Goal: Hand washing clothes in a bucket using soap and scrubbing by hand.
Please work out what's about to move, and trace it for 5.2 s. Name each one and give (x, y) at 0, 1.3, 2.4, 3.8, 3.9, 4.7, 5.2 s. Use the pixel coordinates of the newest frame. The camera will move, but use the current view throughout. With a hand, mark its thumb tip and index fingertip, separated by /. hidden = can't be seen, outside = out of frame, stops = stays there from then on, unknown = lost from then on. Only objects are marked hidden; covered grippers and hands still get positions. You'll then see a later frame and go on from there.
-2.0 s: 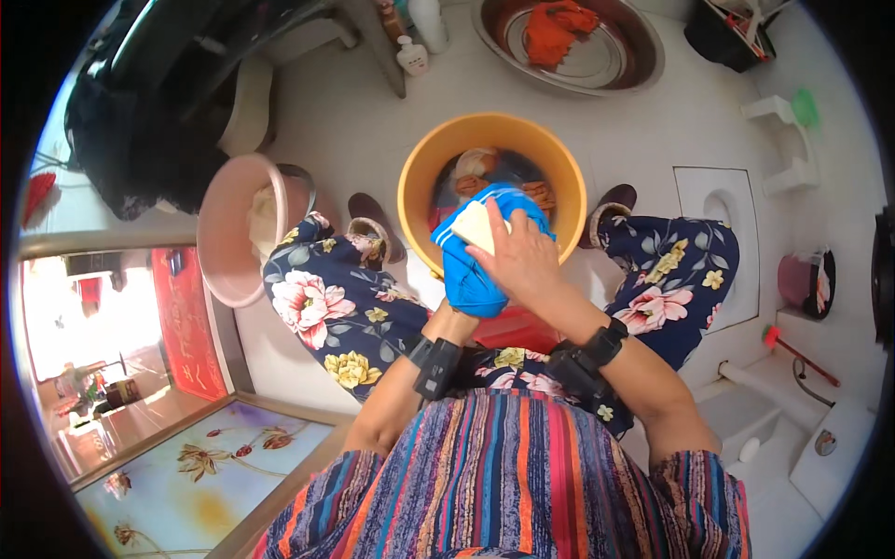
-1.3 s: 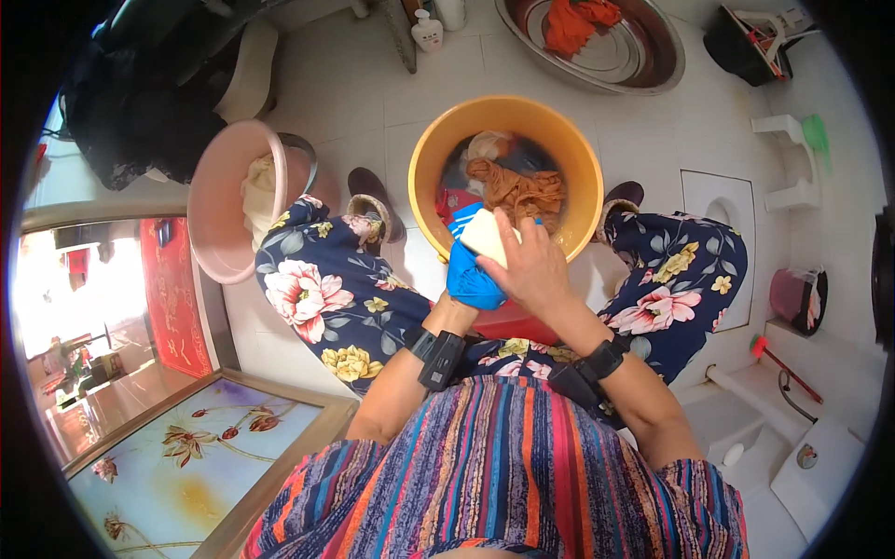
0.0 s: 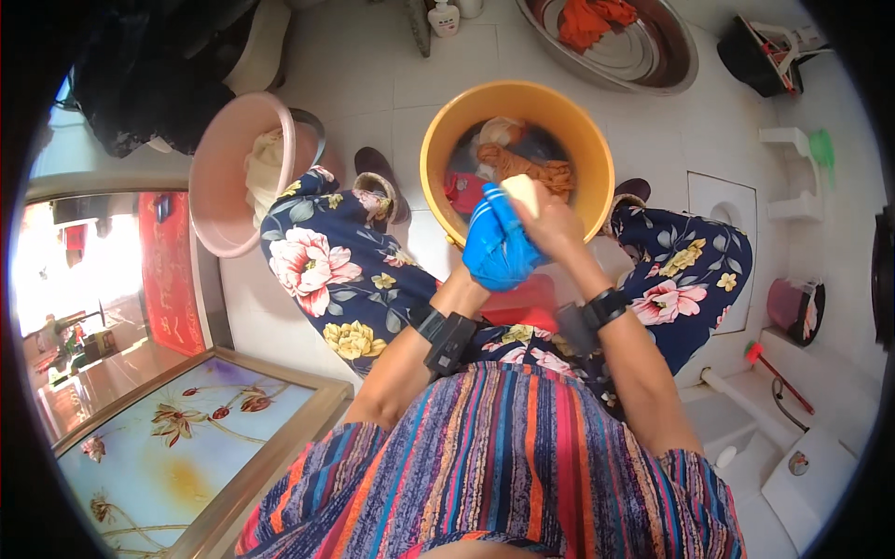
blue garment with white trim: (499, 242) (502, 228) (491, 216) (486, 218) (481, 220) (462, 221) (482, 220)
pale yellow soap bar: (520, 194) (528, 205) (529, 180) (562, 197) (579, 182) (485, 207) (528, 170)
left hand: (549, 226)/(545, 215) (503, 194)/(523, 195) (549, 218)/(544, 189) (511, 227)/(505, 191) (502, 228)/(496, 190) (515, 207)/(523, 191) (510, 204)/(518, 194)
right hand: (512, 201)/(530, 183) (515, 217)/(530, 185) (513, 187)/(537, 159) (555, 179)/(540, 185) (584, 164)/(557, 161) (479, 223)/(505, 178) (514, 176)/(525, 166)

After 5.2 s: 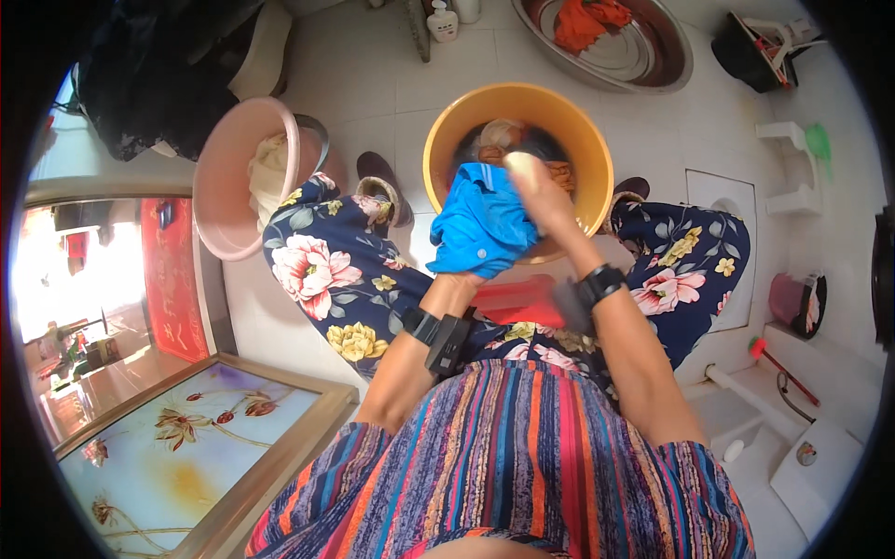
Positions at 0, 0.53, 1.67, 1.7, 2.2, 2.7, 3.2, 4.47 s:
blue garment with white trim: (478, 221) (441, 219) (446, 214) (452, 217) (446, 206) (461, 218) (466, 218) (409, 151)
pale yellow soap bar: (523, 170) (475, 208) (470, 203) (478, 194) (467, 225) (516, 187) (521, 179) (509, 207)
left hand: (504, 204)/(513, 194) (458, 178)/(472, 177) (497, 212)/(495, 176) (499, 211)/(497, 176) (504, 212)/(500, 177) (502, 210)/(498, 177) (503, 210)/(500, 179) (445, 132)/(430, 95)
right hand: (508, 177)/(519, 167) (472, 223)/(487, 181) (464, 215)/(490, 174) (468, 208)/(495, 168) (461, 243)/(479, 196) (506, 196)/(525, 161) (513, 185)/(527, 158) (488, 222)/(510, 194)

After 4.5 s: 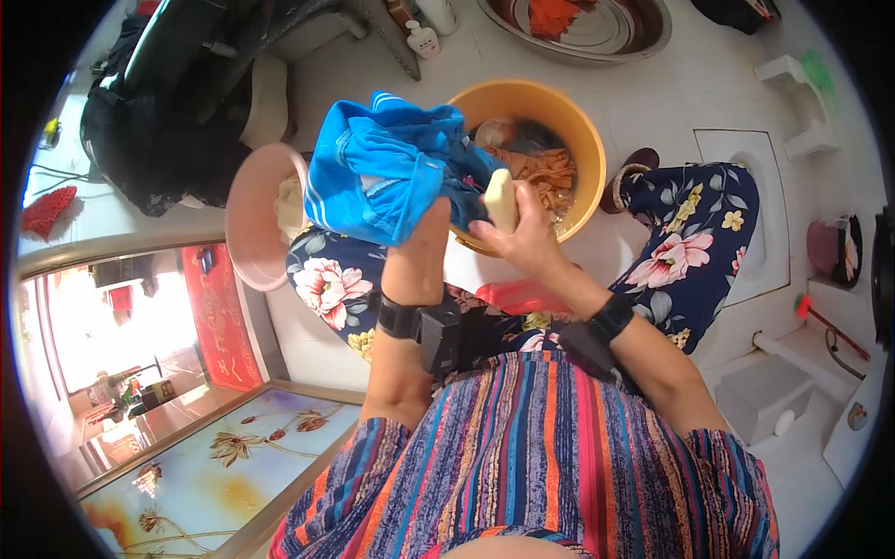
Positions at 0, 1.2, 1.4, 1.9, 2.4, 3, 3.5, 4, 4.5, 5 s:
blue garment with white trim: (392, 168) (396, 217) (463, 217) (509, 214) (509, 218) (495, 214) (481, 212) (490, 222) (477, 206) (502, 240)
pale yellow soap bar: (501, 201) (571, 169) (488, 153) (573, 201) (566, 182) (569, 203) (522, 177) (501, 175) (475, 211) (479, 201)
left hand: (411, 145)/(398, 114) (377, 186)/(382, 145) (435, 179)/(469, 158) (484, 197)/(516, 188) (475, 195)/(509, 186) (437, 191)/(468, 177) (449, 191)/(486, 174) (484, 202)/(510, 190) (478, 198)/(499, 183) (499, 210)/(517, 207)
right hand: (482, 219)/(500, 188) (542, 169)/(530, 139) (459, 186)/(471, 138) (536, 141)/(541, 142) (537, 152)/(537, 150) (549, 194)/(542, 183) (496, 172)/(499, 149) (490, 182)/(510, 144) (469, 230)/(461, 182) (479, 209)/(470, 168)

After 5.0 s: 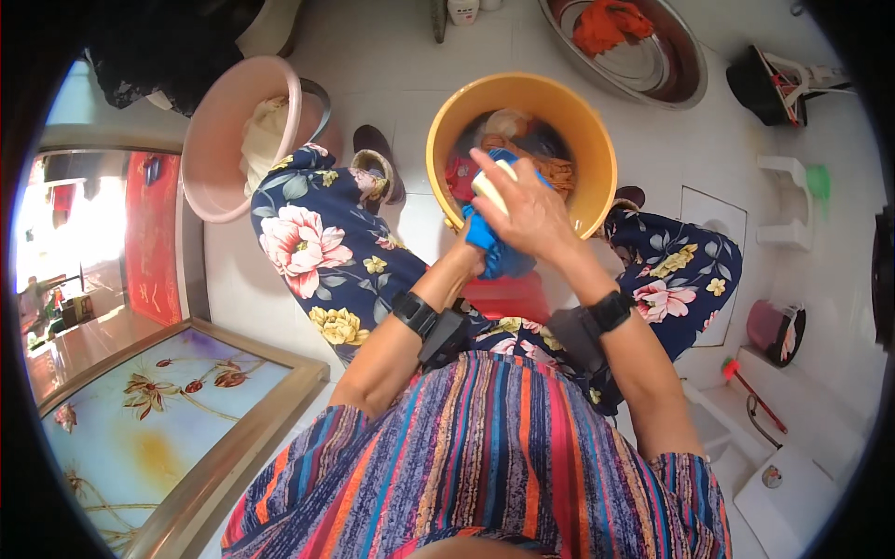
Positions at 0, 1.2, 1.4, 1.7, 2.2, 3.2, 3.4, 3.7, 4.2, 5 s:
blue garment with white trim: (492, 231) (481, 122) (505, 198) (499, 215) (513, 233) (470, 198) (480, 185) (451, 171) (536, 177) (551, 140)
pale yellow soap bar: (492, 187) (665, 171) (562, 143) (511, 164) (535, 164) (565, 214) (524, 230) (485, 176) (589, 212) (661, 226)
left hand: (501, 200)/(517, 203) (424, 90)/(465, 76) (496, 161)/(531, 151) (495, 184)/(527, 185) (492, 191)/(525, 191) (419, 189)/(462, 167) (441, 163)/(478, 154) (464, 171)/(484, 172) (528, 195)/(514, 194) (445, 62)/(457, 42)
right hand: (490, 195)/(494, 150) (667, 128)/(656, 112) (524, 150)/(554, 121) (501, 165)/(529, 136) (523, 162)/(540, 144) (580, 171)/(556, 174) (513, 181)/(510, 163) (472, 183)/(484, 148) (580, 160)/(560, 144) (657, 168)/(659, 150)

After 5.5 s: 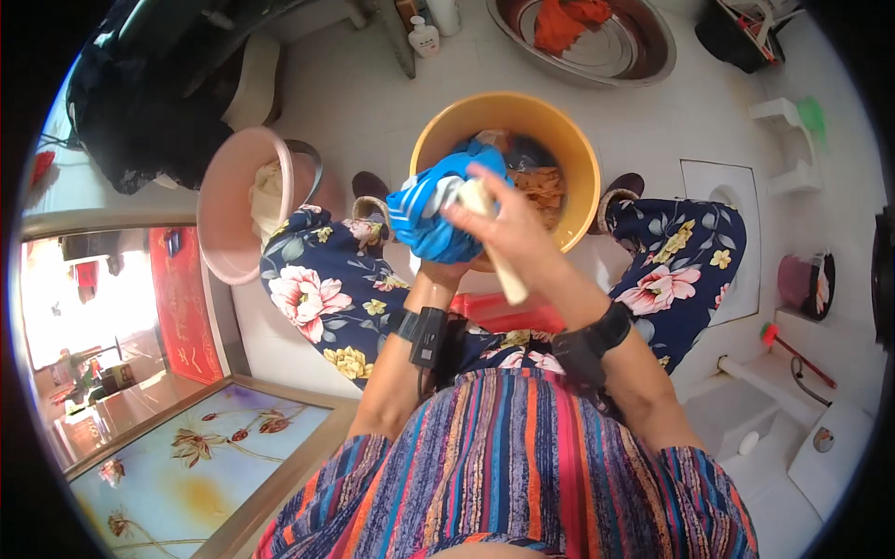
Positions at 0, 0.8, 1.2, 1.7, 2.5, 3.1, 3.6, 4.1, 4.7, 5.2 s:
blue garment with white trim: (438, 207) (428, 201) (461, 204) (477, 238) (470, 222) (484, 234) (458, 228) (449, 199) (447, 168) (421, 135)
pale yellow soap bar: (492, 240) (552, 227) (524, 195) (492, 170) (554, 187) (504, 180) (464, 180) (488, 245) (533, 199) (555, 158)
left hand: (444, 199)/(468, 182) (405, 205)/(424, 179) (416, 190)/(445, 173) (473, 215)/(485, 201) (468, 223)/(470, 202) (463, 214)/(478, 208) (465, 200)/(474, 195) (473, 202)/(469, 177) (407, 156)/(423, 137) (341, 130)/(372, 94)
right hand: (449, 212)/(476, 167) (548, 190)/(538, 197) (507, 173)/(503, 154) (478, 176)/(498, 143) (545, 182)/(539, 180) (519, 214)/(505, 191) (495, 212)/(480, 163) (495, 242)/(501, 225) (533, 210)/(530, 202) (552, 198)/(565, 144)

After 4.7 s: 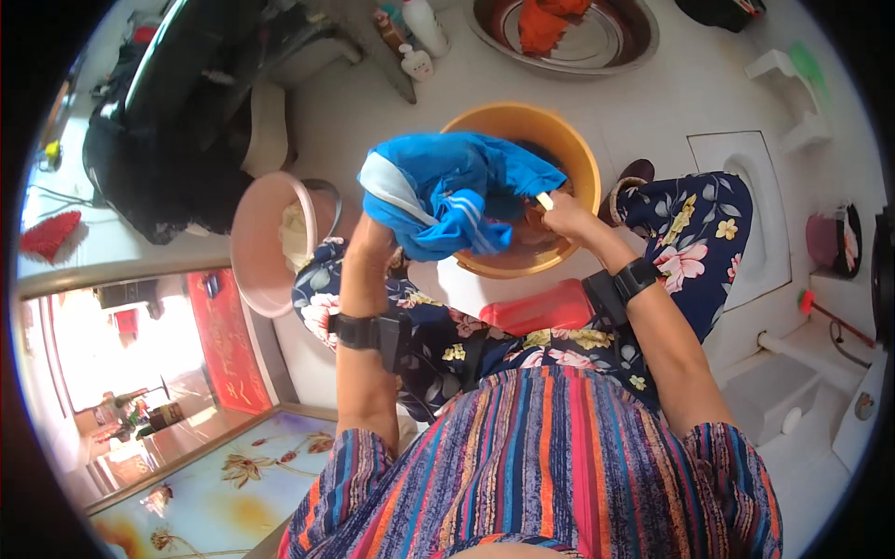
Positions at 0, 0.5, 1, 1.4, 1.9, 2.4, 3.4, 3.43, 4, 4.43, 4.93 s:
blue garment with white trim: (447, 186) (414, 161) (399, 138) (472, 162) (457, 183) (459, 210) (407, 196) (407, 194) (402, 205) (400, 177) (509, 225)
pale yellow soap bar: (545, 201) (550, 158) (535, 177) (424, 186) (449, 164) (474, 144) (711, 263) (699, 270) hidden hidden hidden
left hand: (407, 181)/(423, 161) (339, 169)/(363, 132) (294, 174)/(329, 138) (408, 164)/(444, 149) (405, 148)/(440, 138) (433, 159)/(441, 154) (347, 178)/(354, 175) (346, 180)/(353, 176) (305, 230)/(312, 224) (354, 186)/(363, 180) (451, 169)/(465, 169)
right hand: (547, 212)/(544, 205) (553, 198)/(559, 143) (524, 203)/(525, 175) (463, 201)/(452, 148) (475, 205)/(481, 157) (474, 183)/(450, 142) (706, 277)/(720, 252) (696, 289)/(712, 262) (722, 252)/(735, 238) (568, 239)/(559, 138) (597, 205)/(574, 197)

